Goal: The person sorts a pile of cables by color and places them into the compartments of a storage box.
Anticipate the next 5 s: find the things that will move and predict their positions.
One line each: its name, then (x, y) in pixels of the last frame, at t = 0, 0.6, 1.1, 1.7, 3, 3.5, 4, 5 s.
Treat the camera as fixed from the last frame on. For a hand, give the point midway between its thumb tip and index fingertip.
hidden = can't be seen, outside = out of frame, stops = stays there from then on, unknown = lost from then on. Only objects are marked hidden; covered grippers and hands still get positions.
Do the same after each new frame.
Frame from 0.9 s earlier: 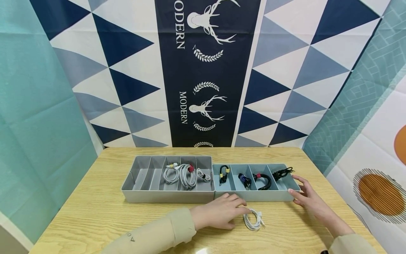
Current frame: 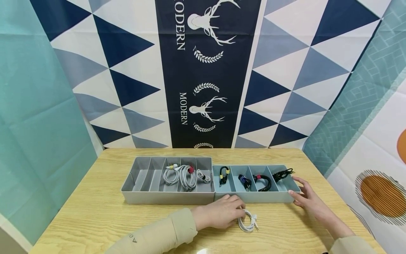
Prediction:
coiled white cable: (247, 222) (243, 223) (242, 224) (238, 224) (227, 215) (222, 208) (216, 200) (199, 182)
left hand: (247, 221) (245, 223) (245, 224) (241, 223) (232, 214) (227, 208) (221, 200) (206, 181)

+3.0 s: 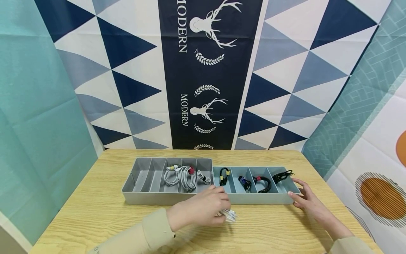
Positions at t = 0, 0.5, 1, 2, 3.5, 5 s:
coiled white cable: (228, 215) (222, 208) (217, 200) (201, 182) (168, 169) (153, 174)
left hand: (232, 215) (227, 209) (222, 200) (207, 182) (172, 171) (155, 177)

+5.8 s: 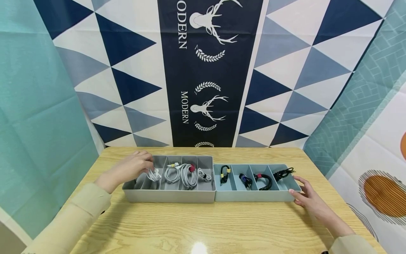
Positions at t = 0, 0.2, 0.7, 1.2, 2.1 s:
left hand: (157, 172) (160, 173) (163, 172) (165, 173) (163, 164)

